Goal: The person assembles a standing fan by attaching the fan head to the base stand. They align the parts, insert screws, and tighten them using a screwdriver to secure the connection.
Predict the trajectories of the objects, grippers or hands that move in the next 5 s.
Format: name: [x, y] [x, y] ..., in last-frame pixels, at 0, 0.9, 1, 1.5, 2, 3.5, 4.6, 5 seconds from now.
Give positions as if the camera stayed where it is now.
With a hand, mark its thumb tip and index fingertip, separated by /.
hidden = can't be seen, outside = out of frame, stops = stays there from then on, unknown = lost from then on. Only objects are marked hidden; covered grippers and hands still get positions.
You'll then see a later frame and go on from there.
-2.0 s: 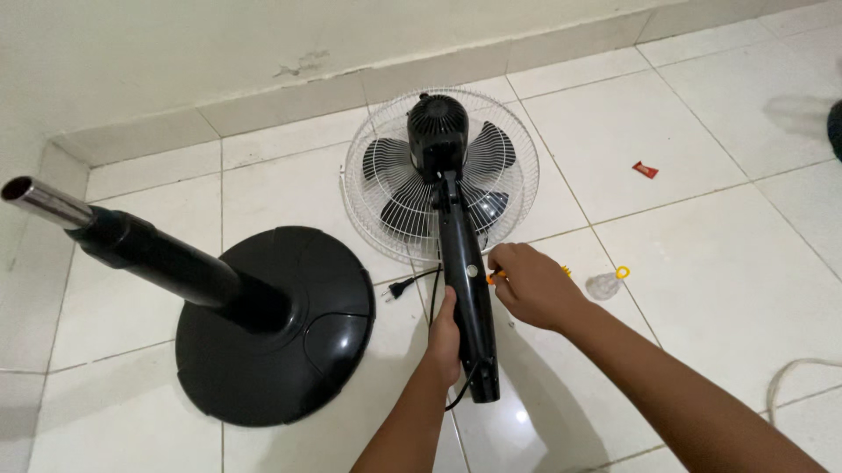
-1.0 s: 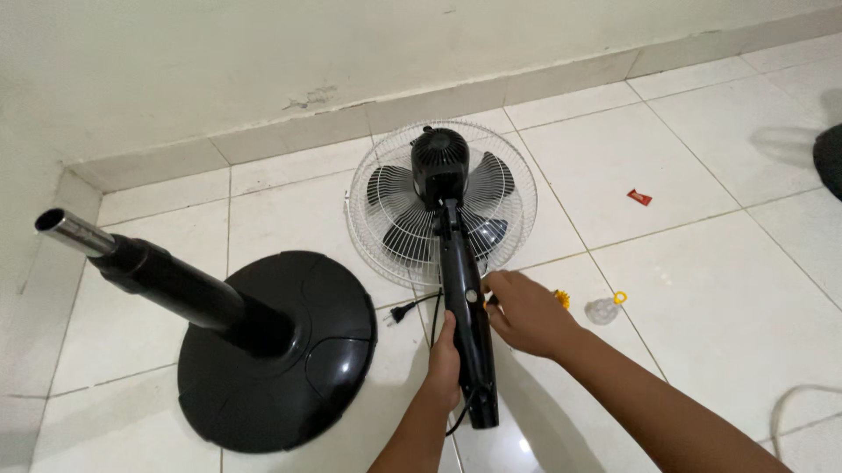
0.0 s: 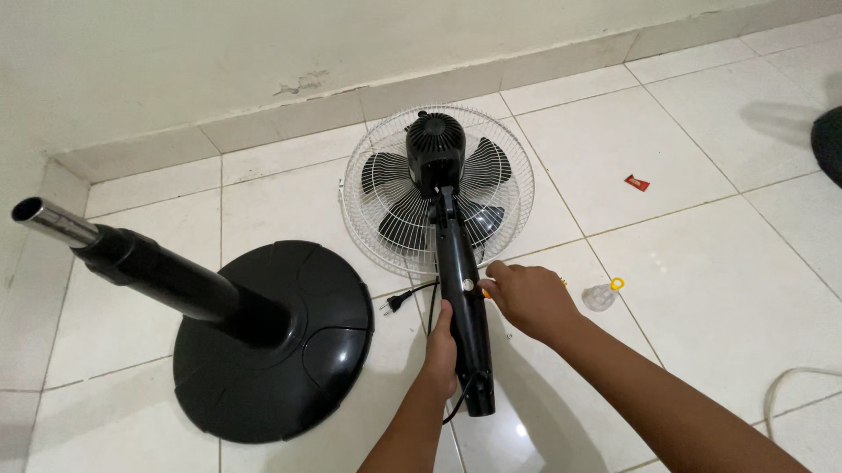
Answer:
orange and black screwdriver: [491, 292] [490, 290] [494, 288] [526, 310] [498, 318] [498, 318] hidden hidden
left hand: [445, 303]/[476, 316] [445, 301]/[475, 314] [445, 301]/[474, 313] [443, 303]/[468, 310] [419, 197]/[417, 212] [433, 207]/[435, 226] [434, 211]/[429, 222] [435, 212]/[429, 218]
right hand: [489, 288]/[502, 284] [492, 294]/[499, 284] [499, 293]/[489, 276] [531, 301]/[531, 309] [445, 231]/[469, 223] [442, 247]/[461, 235] stops

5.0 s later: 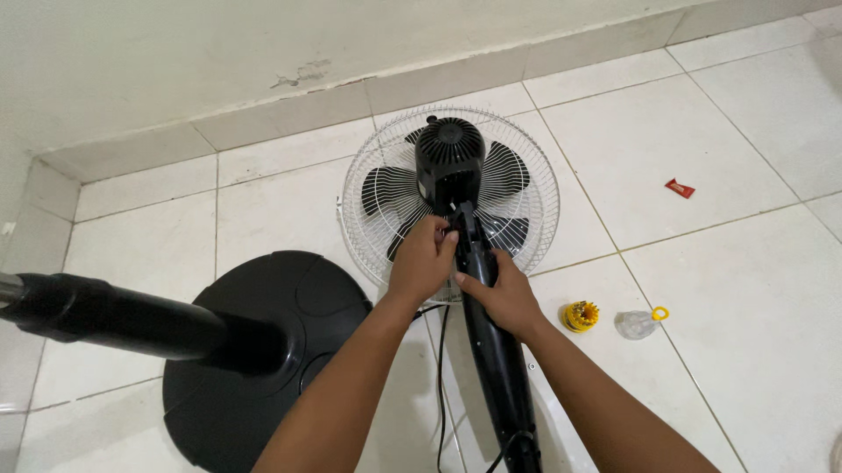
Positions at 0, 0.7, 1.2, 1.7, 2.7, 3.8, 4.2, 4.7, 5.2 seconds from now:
bolt with black knob: [446, 233] [446, 233] [451, 241] [449, 234] [450, 234] [451, 236] [447, 236] [445, 240] [445, 249]
left hand: [449, 231]/[442, 235] [452, 232]/[444, 220] [461, 248]/[449, 255] [454, 238]/[449, 234] [447, 253]/[445, 231] [453, 240]/[450, 259] [450, 230]/[445, 238] [447, 237]/[444, 233] [446, 254]/[442, 245]
right hand: [459, 277]/[483, 255] [459, 279]/[484, 257] [461, 277]/[484, 260] [462, 275]/[482, 258] [462, 274]/[482, 259] [460, 277]/[484, 259] [455, 284]/[486, 270] stops

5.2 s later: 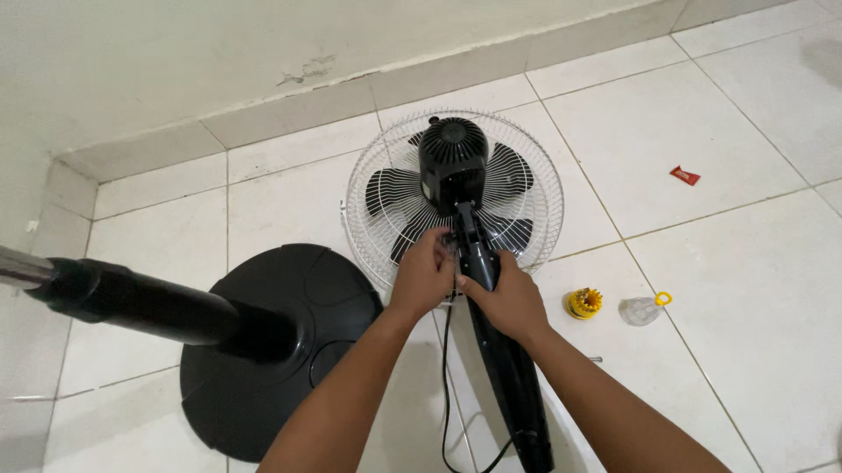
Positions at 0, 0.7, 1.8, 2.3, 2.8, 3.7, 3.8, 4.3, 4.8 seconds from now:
black fan neck housing: [501, 336] [500, 338] [503, 334] [501, 347] [519, 399] [443, 438] [442, 428] [455, 409] [449, 401]
left hand: [449, 246]/[445, 238] [454, 244]/[443, 230] [451, 219]/[447, 228] [454, 213]/[453, 237] [455, 212]/[448, 221] [441, 342]/[435, 339] [430, 338]/[428, 329] [414, 331]/[420, 327] [417, 327]/[420, 320]
right hand: [459, 283]/[493, 262] [461, 281]/[492, 265] [464, 283]/[496, 259] [462, 297]/[496, 275] [489, 346]/[515, 313] [447, 412]/[449, 357] [444, 426]/[453, 367] [440, 442]/[471, 377] [442, 430]/[471, 366]

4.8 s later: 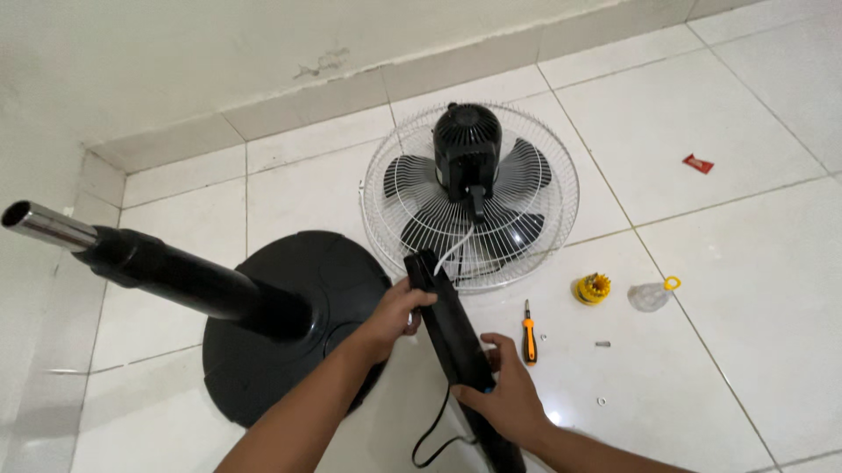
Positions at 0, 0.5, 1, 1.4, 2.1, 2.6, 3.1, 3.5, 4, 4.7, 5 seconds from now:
black fan neck housing: [462, 357] [463, 371] [462, 375] [459, 383] [498, 378] [481, 370] [481, 370] [485, 375] [488, 338] [450, 329] [455, 333]
orange and black screwdriver: [529, 334] [529, 334] [529, 334] [529, 334] [529, 334] [529, 334] [529, 334] [529, 334] [554, 330] [524, 299] [499, 296]
bolt with black knob: hidden hidden hidden hidden [457, 333] [433, 333] [569, 357] hidden hidden [603, 342] [603, 342]
left hand: [432, 296]/[435, 290] [501, 327]/[459, 306] [496, 352]/[464, 328] [495, 346]/[469, 320] [483, 319]/[473, 322] [428, 316]/[432, 314] [538, 346]/[531, 330] [474, 349]/[457, 341] [481, 326]/[475, 317] [433, 329]/[463, 317] [440, 337]/[461, 313]
right hand: [456, 391]/[483, 334] [452, 386]/[458, 362] [474, 376]/[479, 370] [549, 379]/[553, 367] [612, 345]/[606, 327] [558, 359]/[560, 342] [571, 330]/[566, 336] [562, 339]/[551, 319] [539, 348]/[540, 326] [534, 279]/[528, 284] [491, 290]/[498, 285]

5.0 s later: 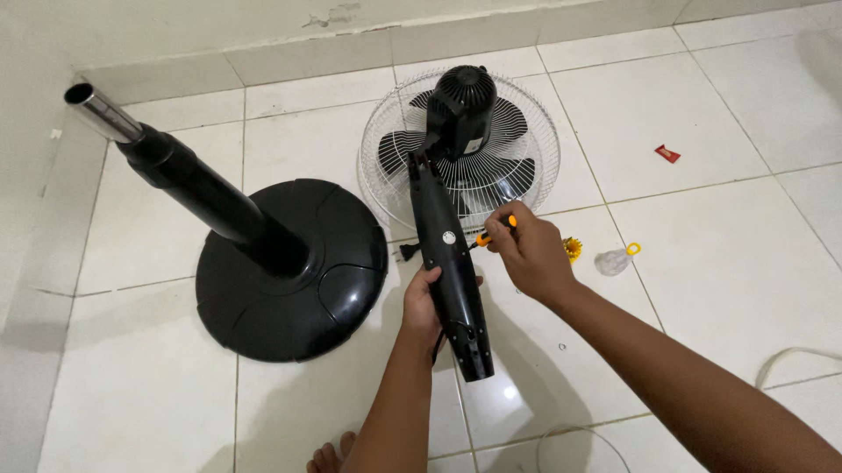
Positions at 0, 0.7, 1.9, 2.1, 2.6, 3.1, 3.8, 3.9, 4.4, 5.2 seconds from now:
black fan neck housing: [450, 265] [441, 257] [449, 262] [454, 267] [458, 267] [459, 267] [477, 272] [482, 282] [473, 289] [459, 284]
orange and black screwdriver: [493, 233] [478, 243] [497, 248] [504, 257] [485, 265] [495, 257] [496, 287] [521, 277] [529, 262] [495, 227]
left hand: [436, 270]/[454, 253] [433, 267]/[440, 247] [451, 274]/[447, 251] [455, 277]/[450, 254] [463, 280]/[457, 258] [442, 270]/[457, 264] [485, 286]/[455, 256] [472, 289]/[460, 266] [455, 283]/[486, 280] [438, 276]/[474, 281]
right hand: [489, 224]/[494, 223] [469, 246]/[477, 233] [495, 246]/[499, 248] [495, 262]/[506, 259] [480, 272]/[485, 266] [490, 256]/[489, 262] [491, 271]/[482, 281] [510, 279]/[514, 285] [521, 262]/[515, 267] [489, 233]/[480, 220]

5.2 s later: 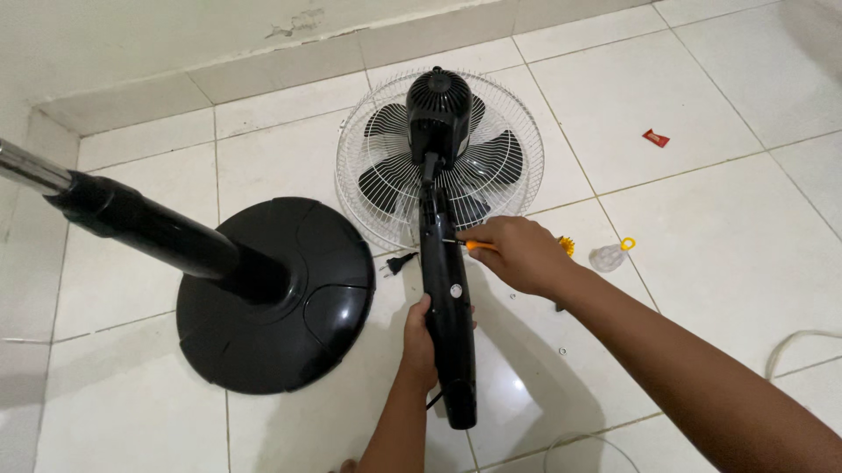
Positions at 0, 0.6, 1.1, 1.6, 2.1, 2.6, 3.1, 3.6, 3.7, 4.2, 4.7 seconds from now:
orange and black screwdriver: [478, 244] [484, 241] [484, 240] [482, 242] [483, 237] [477, 242] [480, 234] [479, 229] [483, 230] [474, 229] [477, 226]
left hand: [425, 297]/[464, 298] [417, 280]/[458, 293] [421, 282]/[457, 298] [439, 286]/[445, 298] [441, 285]/[446, 300] [445, 282]/[451, 300] [439, 277]/[453, 300] stops
right hand: [471, 252]/[462, 238] [476, 246]/[473, 237] [473, 243]/[473, 237] [479, 235]/[480, 245] [472, 237]/[475, 241] [477, 246]/[479, 240] [479, 222]/[492, 214] [479, 220]/[486, 211] [482, 214]/[491, 215] [472, 221]/[476, 212] [476, 214]/[479, 210]

